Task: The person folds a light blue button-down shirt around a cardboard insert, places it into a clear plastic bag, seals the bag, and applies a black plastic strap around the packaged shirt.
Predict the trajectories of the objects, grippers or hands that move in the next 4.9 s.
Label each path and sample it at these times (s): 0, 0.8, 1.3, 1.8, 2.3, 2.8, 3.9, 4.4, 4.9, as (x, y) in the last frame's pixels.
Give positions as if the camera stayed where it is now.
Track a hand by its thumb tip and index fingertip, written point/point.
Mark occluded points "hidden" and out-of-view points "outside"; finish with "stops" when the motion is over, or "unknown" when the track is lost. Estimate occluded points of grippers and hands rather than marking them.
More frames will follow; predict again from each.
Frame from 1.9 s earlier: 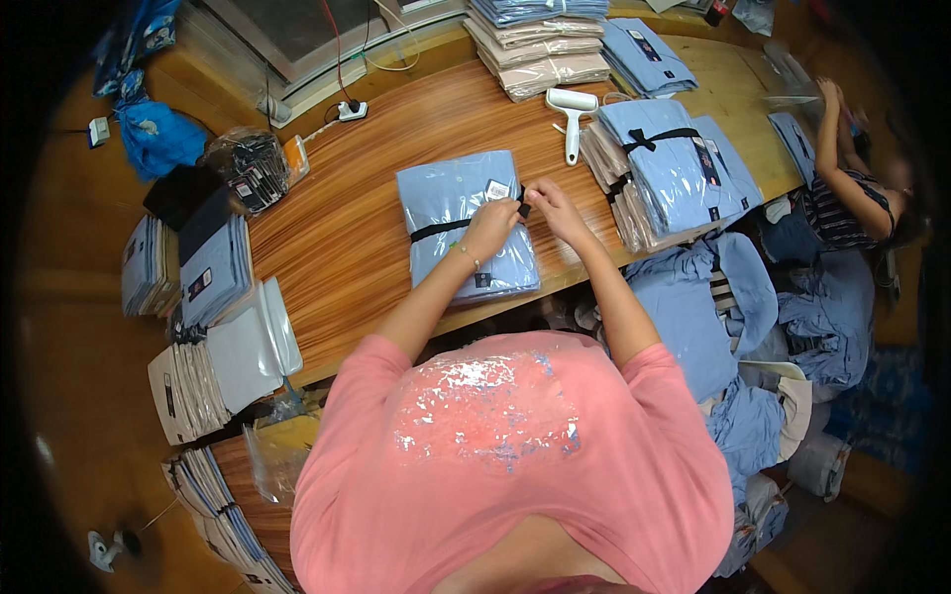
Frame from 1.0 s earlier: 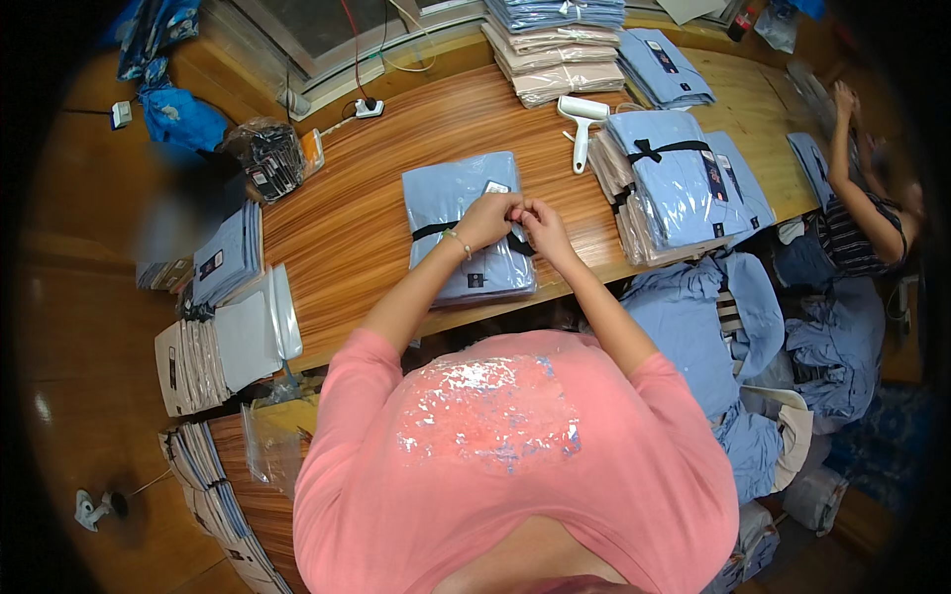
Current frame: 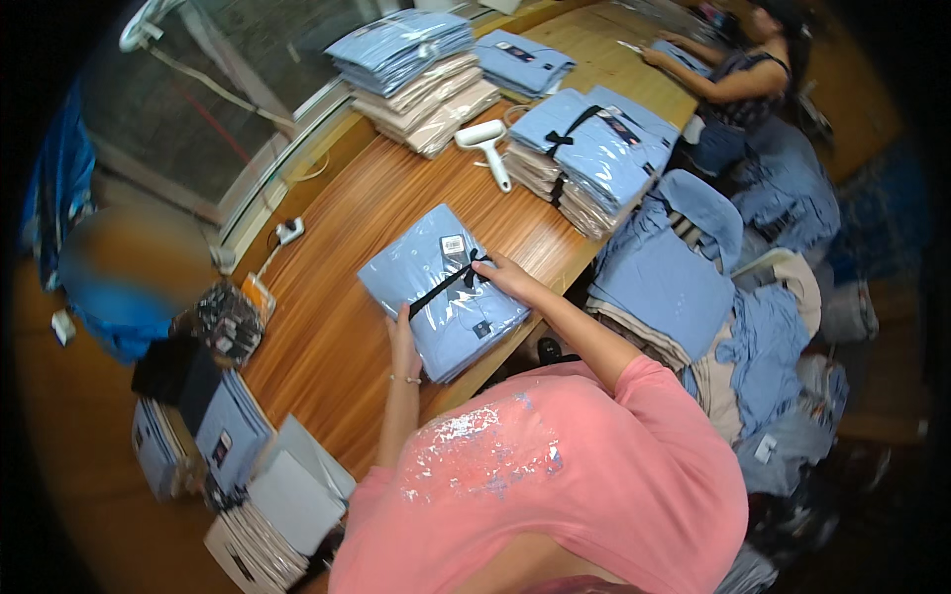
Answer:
strapped bundle of bagged blue shirts: (443, 291) (582, 127) (590, 131) (585, 143) (583, 132) stops
light blue button-down shirt: (664, 285) (664, 285) (664, 285) (664, 285) (664, 285) (659, 299) (791, 202) (687, 270) (677, 275)
left hand: (402, 306)/(400, 301) (560, 140)/(538, 130) (582, 117)/(574, 92) (572, 133)/(564, 109) (712, 173)/(705, 149) (668, 276)/(671, 272) (774, 178)/(772, 168) (678, 275)/(675, 267) (664, 293)/(662, 284)
right hand: (472, 263)/(478, 259) (601, 93)/(598, 93) (579, 100)/(569, 85) (572, 113)/(562, 98) (724, 191)/(720, 186) (674, 283)/(678, 287) (805, 206)/(809, 202) (698, 294)/(700, 292) (686, 307)/(690, 305)

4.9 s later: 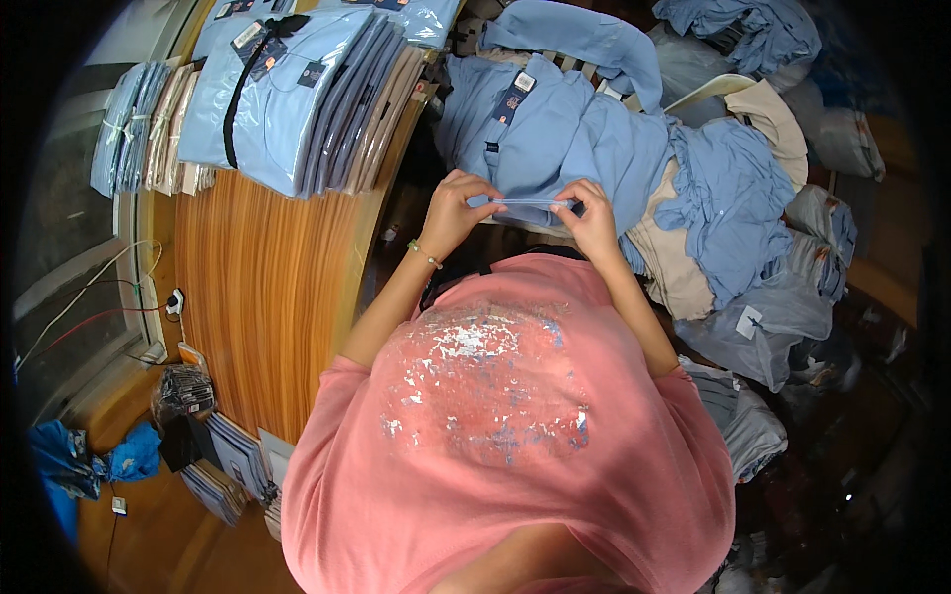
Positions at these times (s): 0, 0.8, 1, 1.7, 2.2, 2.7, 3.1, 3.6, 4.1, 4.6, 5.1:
light blue button-down shirt: (542, 156) (536, 155) (547, 149) (656, 122) (701, 99) (561, 161) (555, 167) (579, 167) (594, 117) (374, 374) (124, 465)
left hand: (502, 209)/(497, 197) (524, 236)/(524, 228) (518, 224)/(525, 193) (543, 101)/(548, 96) outside/(450, 8) (471, 153)/(472, 146) (480, 172)/(477, 165) (500, 105)/(501, 97) (465, 181)/(472, 172) (260, 432)/(251, 403) (89, 411)/(88, 413)
right hand: (555, 208)/(561, 203) (544, 159)/(532, 148) (571, 146)/(562, 141) (843, 167)/(841, 154) (901, 217)/(902, 200) (657, 185)/(657, 172) (620, 221)/(622, 216) (709, 200)/(714, 188) (694, 234)/(702, 229) (778, 277)/(774, 236) unknown

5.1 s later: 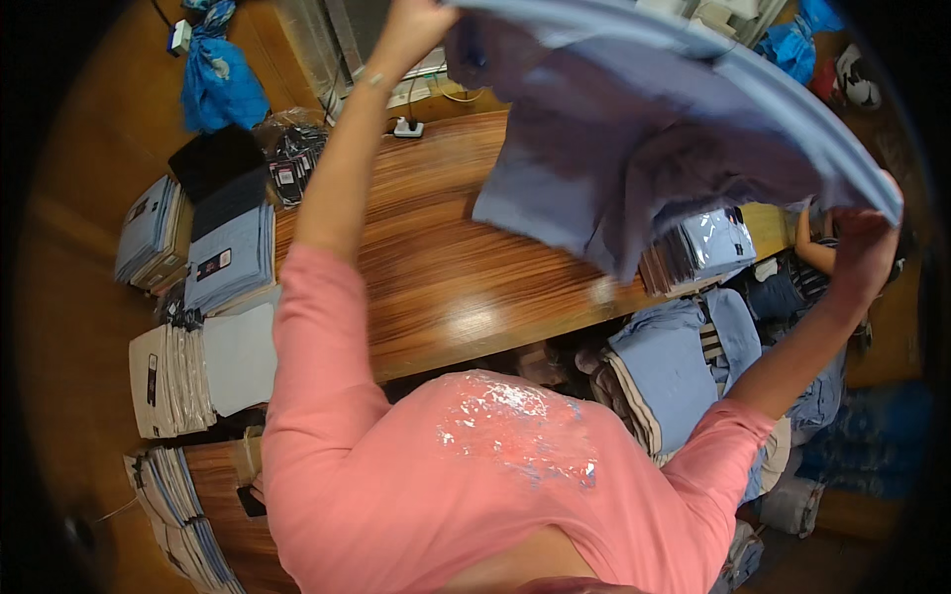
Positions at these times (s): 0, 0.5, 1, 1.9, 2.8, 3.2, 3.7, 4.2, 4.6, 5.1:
light blue button-down shirt: (654, 126) (435, 222) (456, 236) (456, 234) (448, 231) (442, 242) (451, 242) (452, 240) (453, 253) (451, 244)
white power strip: (409, 129) (409, 129) (406, 128) (395, 103) stops
left hand: (456, 6)/(455, 2) (356, 220)/(348, 200) (399, 142)/(398, 126) (390, 118)/(387, 93) (350, 200)/(333, 183) (342, 280)/(328, 270) (371, 339)/(364, 340) (365, 324)/(348, 310) (430, 407)/(431, 408) (439, 424)/(442, 421)
right hand: (885, 201)/(865, 167) (474, 219)/(469, 197) (529, 215)/(532, 195) unknown

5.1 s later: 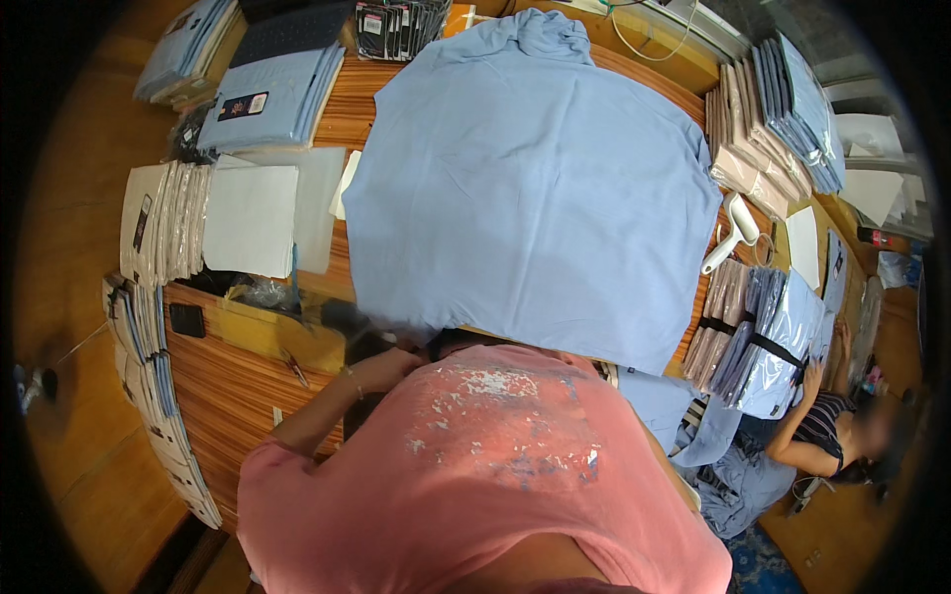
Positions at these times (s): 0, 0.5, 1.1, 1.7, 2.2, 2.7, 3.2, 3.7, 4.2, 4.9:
light blue button-down shirt: (535, 200) (532, 204) (536, 201) (540, 201) (534, 191) (450, 185) stops
tan cardboard insert: hidden hidden hidden hidden hidden hidden (262, 204) (472, 192) (420, 161) (430, 166)
left hand: (425, 381)/(429, 373) (431, 380)/(432, 375) (423, 375)/(418, 376) (431, 378)/(429, 375) (410, 100)/(406, 78) (316, 247)/(291, 227) (271, 260)/(272, 248) (384, 236)/(366, 203) (414, 218)/(412, 184) (411, 218)/(404, 187)
right hand: (589, 415)/(586, 411) (585, 398)/(586, 391) (585, 389)/(587, 381) (587, 393)/(587, 386) (656, 225)/(675, 202) (661, 293)/(698, 277) (355, 221)/(321, 198) (558, 195)/(562, 184) (505, 159)/(515, 148) (501, 166)/(516, 136)

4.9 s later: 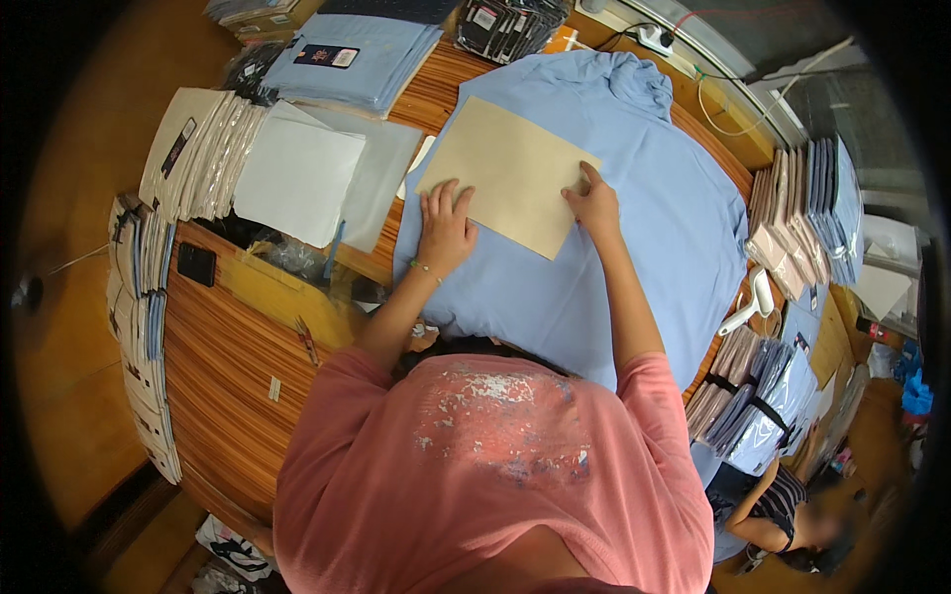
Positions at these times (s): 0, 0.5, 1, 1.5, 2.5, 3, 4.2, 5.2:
light blue button-down shirt: (602, 245) (583, 230) (586, 239) (600, 199) (597, 229) (571, 206) (588, 225) (593, 227)
tan cardboard insert: (508, 175) (431, 199) stops
left hand: (470, 219)/(471, 187) (444, 310)/(459, 317) (382, 296)/(392, 284) (571, 188)/(586, 172) (540, 210)/(543, 194) (464, 179)/(453, 160) (436, 210)/(446, 208) (533, 88)/(520, 73)
right hand: (566, 193)/(585, 167) (659, 396)/(684, 391) (681, 395)/(685, 385) (737, 295)/(730, 286) (675, 333)/(698, 322) (520, 158)/(528, 154) (645, 342)/(638, 322) (726, 244)/(731, 237)

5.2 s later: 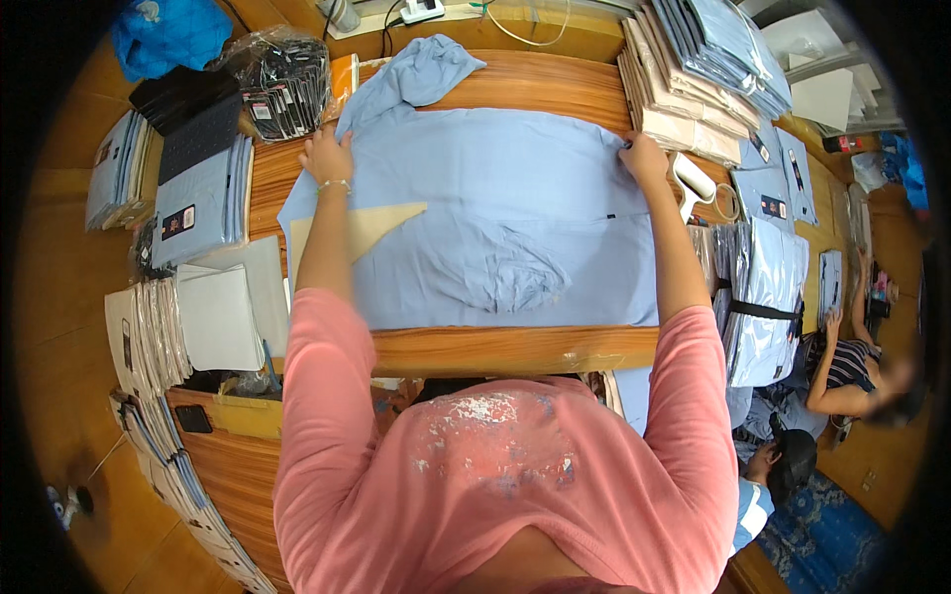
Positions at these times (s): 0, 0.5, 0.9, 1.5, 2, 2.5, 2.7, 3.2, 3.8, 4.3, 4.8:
light blue button-down shirt: (483, 215) (482, 264) (445, 269) (403, 279) (438, 281) (470, 269) (485, 264) (489, 267) (497, 267) (477, 271) (443, 270)
left hand: (345, 133)/(329, 127) (314, 290)/(312, 281) (335, 320)/(325, 313) (302, 270)/(307, 253) (374, 258)/(380, 259) (355, 262)/(341, 233) (402, 287)/(394, 252) (524, 299)/(532, 263) (521, 296)/(531, 265) (528, 298)/(534, 266) (511, 282)/(489, 246)
right hand: (624, 150)/(626, 139) (682, 281)/(680, 269) (587, 251)/(576, 233) (368, 242)/(362, 228) (541, 283)/(548, 263) (603, 250)/(615, 232) (650, 255)/(661, 249) (631, 303)/(651, 295) (646, 312)/(651, 307) (627, 286)/(635, 264) (578, 283)/(575, 261)

